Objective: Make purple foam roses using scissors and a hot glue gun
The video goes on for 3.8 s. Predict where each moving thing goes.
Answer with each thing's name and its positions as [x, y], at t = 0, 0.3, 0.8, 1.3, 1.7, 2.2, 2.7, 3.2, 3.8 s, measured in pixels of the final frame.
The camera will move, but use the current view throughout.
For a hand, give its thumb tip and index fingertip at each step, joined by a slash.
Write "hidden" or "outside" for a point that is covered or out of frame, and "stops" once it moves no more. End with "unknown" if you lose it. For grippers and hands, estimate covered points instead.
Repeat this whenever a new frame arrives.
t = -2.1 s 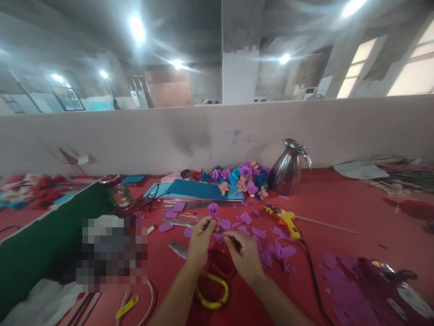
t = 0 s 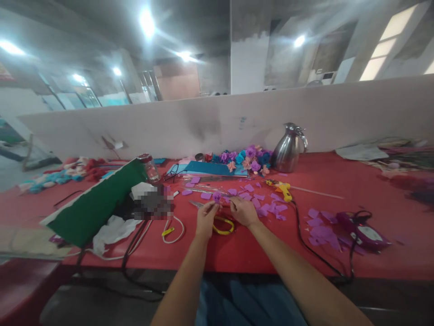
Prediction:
purple foam rose on a thin stem: [217, 197] [201, 186] [196, 173] [199, 173] [199, 177] [196, 180] [194, 177] [196, 172] [197, 172]
left hand: [219, 205]/[219, 206] [207, 192]/[206, 194] [202, 178]/[201, 183] [204, 179]/[204, 181] [203, 183]/[202, 183] [203, 187]/[202, 189] [200, 182]/[198, 184] [202, 178]/[200, 179] [204, 179]/[201, 180]
right hand: [233, 203]/[228, 201] [233, 204]/[227, 202] [220, 198]/[214, 197] [220, 198]/[214, 199] [220, 199]/[216, 200] [220, 201]/[218, 202] [212, 199]/[209, 198] [212, 198]/[209, 198] [214, 191]/[212, 191]

